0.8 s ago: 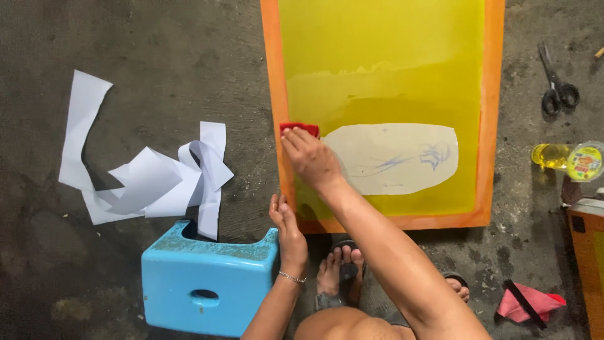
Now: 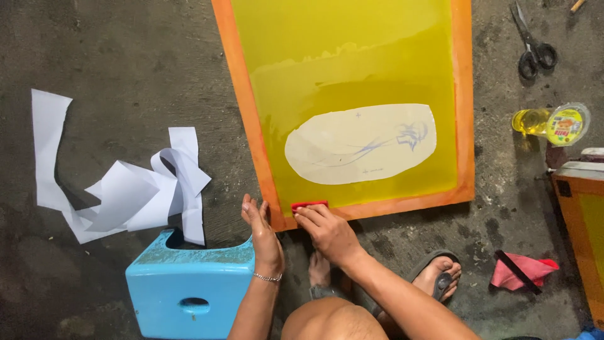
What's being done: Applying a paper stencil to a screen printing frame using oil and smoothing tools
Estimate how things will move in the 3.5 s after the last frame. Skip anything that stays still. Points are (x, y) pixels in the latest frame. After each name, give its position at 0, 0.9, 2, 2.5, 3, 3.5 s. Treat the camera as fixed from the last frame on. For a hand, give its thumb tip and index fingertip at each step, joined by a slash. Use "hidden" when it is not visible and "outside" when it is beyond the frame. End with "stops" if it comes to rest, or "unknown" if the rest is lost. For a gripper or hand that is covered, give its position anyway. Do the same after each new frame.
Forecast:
small red squeegee card: (310, 206) (335, 188) (460, 185) (322, 206) (320, 245) (305, 240)
left hand: (244, 203)/(247, 194) (262, 204)/(259, 192) (262, 202)/(256, 194) (318, 208)/(337, 206) (321, 218)/(331, 231) (288, 218)/(311, 226)
right hand: (305, 220)/(297, 215) (327, 192)/(327, 193) (458, 178)/(461, 180) (325, 207)/(315, 185) (335, 169)/(339, 158) (325, 216)/(336, 232)

